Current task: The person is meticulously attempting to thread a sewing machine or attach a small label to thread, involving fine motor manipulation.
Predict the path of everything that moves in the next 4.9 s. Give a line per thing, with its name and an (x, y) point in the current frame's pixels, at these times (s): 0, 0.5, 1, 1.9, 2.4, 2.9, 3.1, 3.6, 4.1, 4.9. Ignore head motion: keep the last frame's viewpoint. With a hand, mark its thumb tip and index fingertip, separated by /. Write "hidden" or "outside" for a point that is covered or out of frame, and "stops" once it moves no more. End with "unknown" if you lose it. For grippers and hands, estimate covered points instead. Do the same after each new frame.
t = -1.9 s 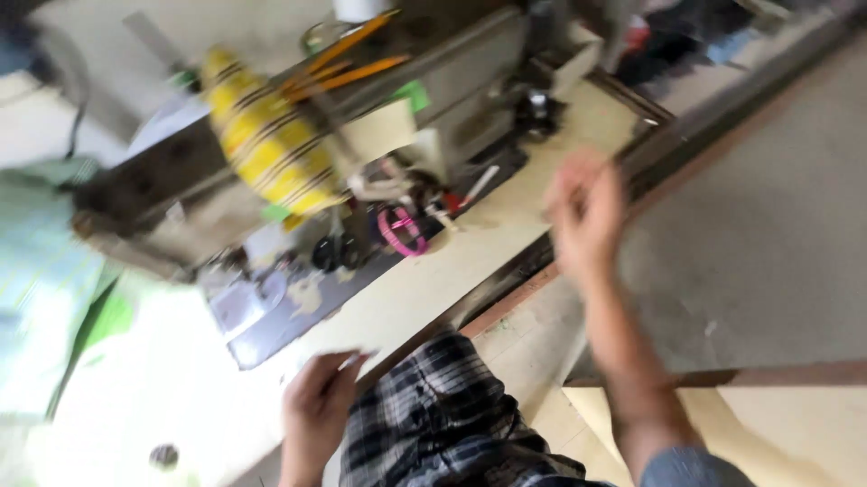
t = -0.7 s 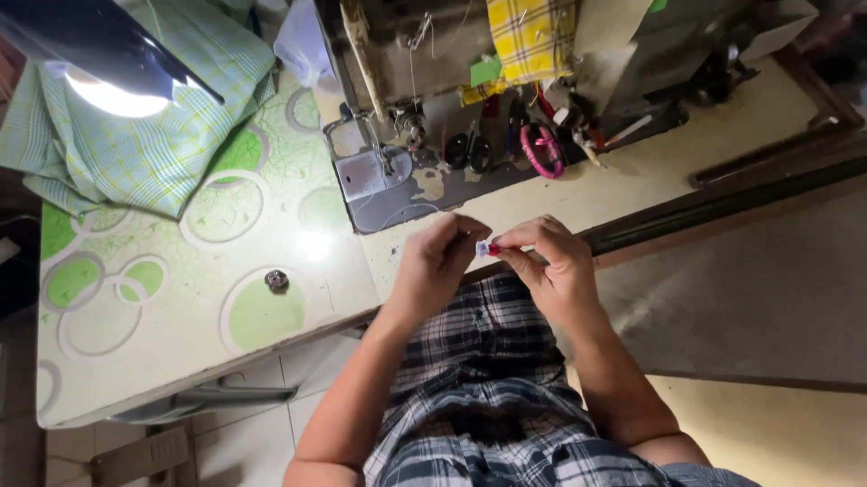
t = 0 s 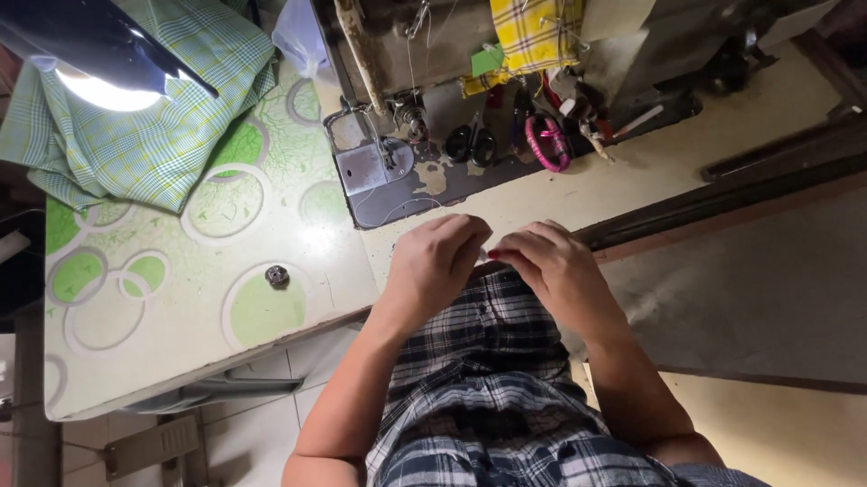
small white roll wound with red thread: (489, 254) (498, 252) (506, 254) (519, 258) (524, 268) (508, 307) (525, 260) (520, 283) (508, 282) (529, 273)
left hand: (483, 237)/(485, 236) (497, 239)/(491, 239) (494, 263)/(503, 266) (505, 312)/(516, 312) (496, 305)/(506, 311) (502, 275)/(512, 276) (510, 313)/(521, 309) (493, 291)/(509, 300) (502, 249)/(512, 248) (502, 269)/(508, 280)
right hand: (501, 251)/(499, 249) (503, 252)/(505, 253) (516, 253)/(514, 259) (530, 265)/(527, 267) (536, 279)/(529, 280) (522, 304)/(508, 305) (537, 271)/(534, 268) (536, 293)/(523, 290) (522, 287)/(513, 287) (544, 276)/(528, 273)

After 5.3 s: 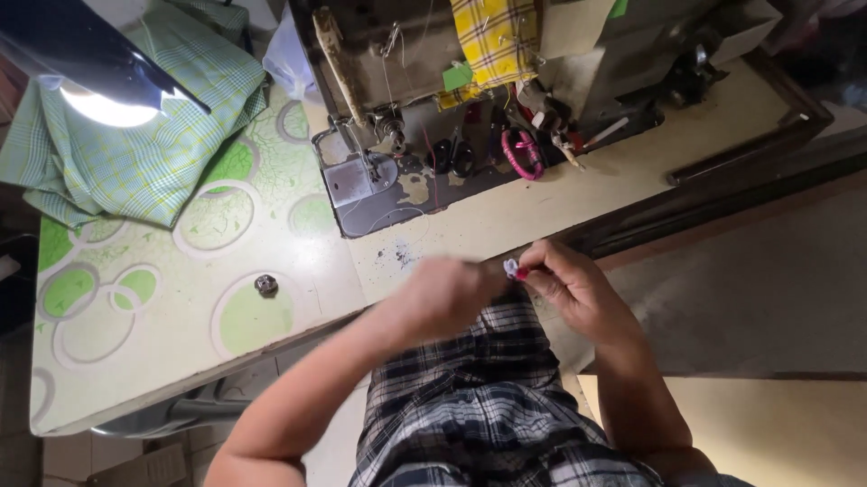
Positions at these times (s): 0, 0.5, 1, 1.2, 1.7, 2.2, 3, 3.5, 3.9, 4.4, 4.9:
small white roll wound with red thread: (516, 271) (505, 279) (516, 274) (522, 272) (511, 273) hidden hidden (465, 299) (466, 306) (466, 314) (481, 311)
left hand: (480, 280)/(486, 300) (503, 241)/(510, 242) (531, 253)/(527, 269) (497, 313)/(509, 322) (486, 305)/(495, 301) (505, 302)/(509, 291) (481, 280)/(482, 274) (466, 335)/(467, 340) (465, 293)/(467, 290) (463, 307)/(467, 311) (472, 313)/(479, 310)
right hand: (530, 278)/(515, 274) (518, 278)/(503, 270) (517, 287)/(511, 291) (533, 276)/(523, 280) (526, 278)/(512, 279) (517, 294)/(517, 290) (484, 307)/(485, 306) (470, 298)/(470, 298) (469, 310)/(471, 308) (478, 314)/(474, 313) (494, 315)/(489, 313)

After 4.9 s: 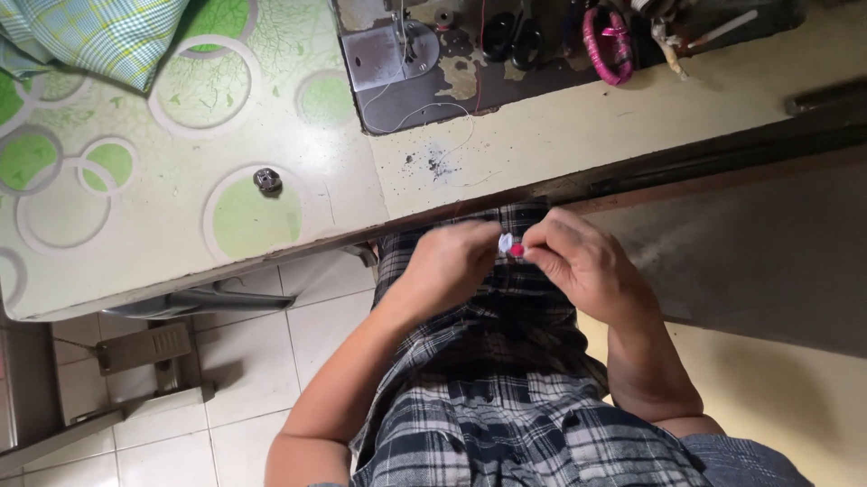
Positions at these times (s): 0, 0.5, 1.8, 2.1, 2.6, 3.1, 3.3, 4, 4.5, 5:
small white roll wound with red thread: (511, 246) (529, 240) (553, 236) (540, 237) (549, 253) (548, 250) (548, 249) (541, 248) (563, 244) (567, 232)
left hand: (496, 246)/(505, 243) (505, 249)/(508, 252) (540, 230)/(550, 224) (531, 230)/(549, 220) (538, 228)/(553, 227) (533, 226)/(543, 222) (540, 227)/(541, 228) (543, 222)/(541, 223) (541, 246)/(545, 249) (560, 295)/(553, 299)
right hand: (525, 252)/(519, 249) (545, 244)/(540, 240) (548, 248)/(539, 250) (542, 244)/(536, 237) (548, 244)/(575, 226) (541, 231)/(550, 216) (543, 239)/(545, 227) (549, 242)/(551, 237) (565, 245)/(572, 239) (575, 247)/(581, 240)

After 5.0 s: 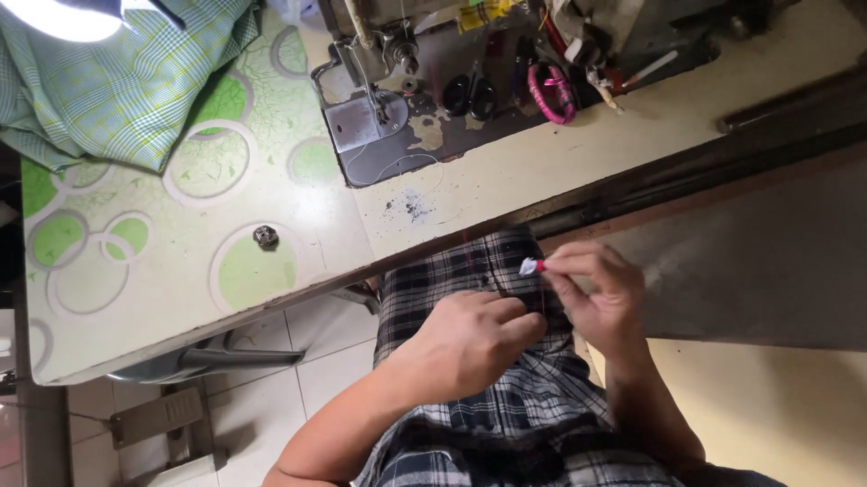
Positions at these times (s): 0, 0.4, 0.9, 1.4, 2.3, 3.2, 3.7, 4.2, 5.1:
small white roll wound with red thread: (534, 266) (534, 279) (515, 290) (522, 341) (519, 290) (521, 349) (523, 301) (519, 306) (513, 316)
left hand: (529, 325)/(524, 330) (534, 333)/(528, 339) (526, 322)/(520, 324) (514, 302)/(506, 312) (525, 339)/(516, 349) (513, 312)/(497, 326) (518, 338)/(507, 353) (510, 330)/(494, 346) (516, 350)/(501, 363)
right hand: (543, 280)/(546, 272) (544, 285)/(549, 282) (532, 301)/(534, 299) (538, 336)/(541, 331) (537, 309)/(534, 305) (537, 341)/(534, 342) (535, 314)/(535, 310) (522, 339)/(526, 344) (530, 326)/(527, 322)

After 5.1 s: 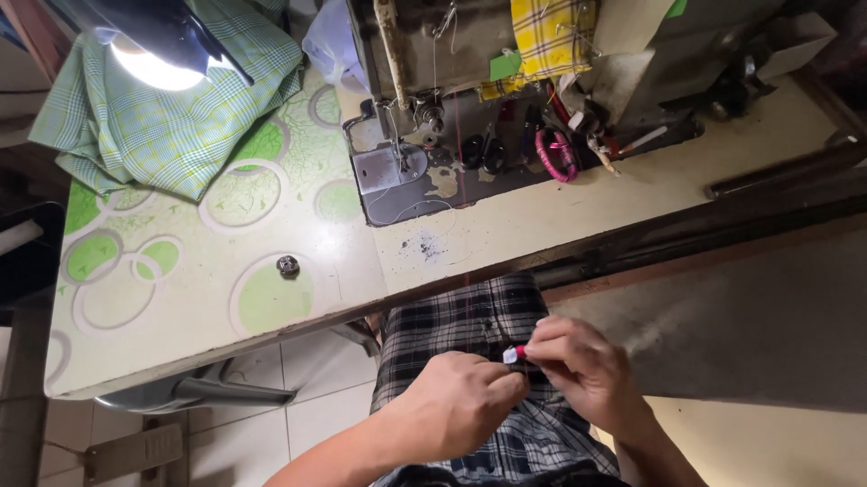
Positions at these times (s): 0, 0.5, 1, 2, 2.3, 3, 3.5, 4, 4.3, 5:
small white roll wound with red thread: (515, 353) (499, 319) hidden hidden (500, 307) (519, 295) (501, 288) (497, 324) (500, 291) (508, 302)
left hand: (517, 386)/(502, 398) (506, 352)/(502, 355) (498, 318)/(508, 318) (493, 325)/(498, 324) (495, 340)/(497, 342) (485, 317)/(489, 318) (496, 333)/(495, 334) (487, 318)/(485, 325) (499, 351)/(497, 354) (498, 349)/(496, 351)
right hand: (531, 364)/(528, 360) (515, 324)/(516, 321) (512, 315)/(510, 313) (514, 313)/(508, 316) (514, 307)/(512, 308) (524, 302)/(524, 299) (513, 298)/(512, 299) (506, 323)/(502, 327) (512, 302)/(508, 304) (519, 315)/(516, 312)

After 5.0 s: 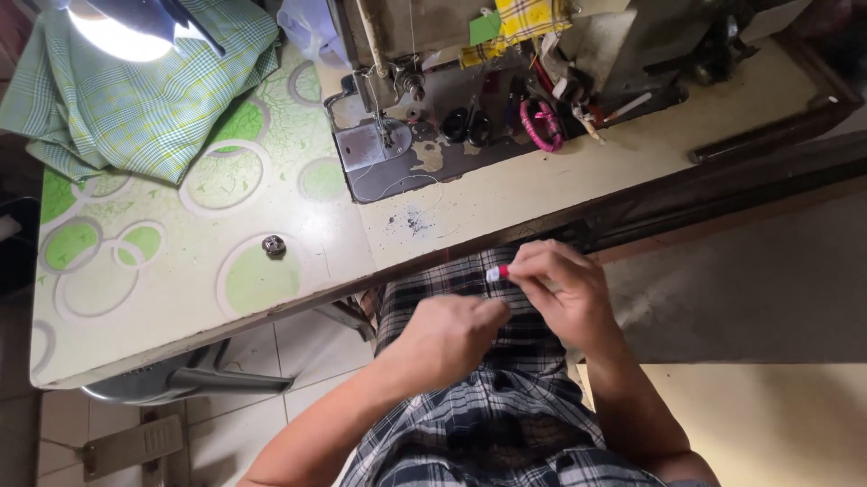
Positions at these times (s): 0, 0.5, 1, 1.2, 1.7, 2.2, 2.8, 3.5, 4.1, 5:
small white roll wound with red thread: (499, 273) (494, 288) (489, 301) (489, 308) (496, 313) (495, 282) (496, 300) (487, 332) (509, 275) (425, 189)
left hand: (490, 320)/(488, 322) (487, 316)/(480, 321) (468, 297)/(472, 297) (482, 277)/(486, 277) (477, 298)/(478, 301) (487, 318)/(483, 334) (487, 328)/(482, 331) (473, 293)/(474, 316) (486, 285)/(500, 286) (431, 236)/(432, 240)
right hand: (510, 285)/(507, 282) (503, 299)/(498, 299) (505, 301)/(500, 300) (505, 304)/(500, 306) (506, 310)/(505, 306) (506, 298)/(505, 293) (502, 303)/(500, 300) (502, 333)/(508, 329) (513, 276)/(520, 273) (445, 189)/(452, 196)

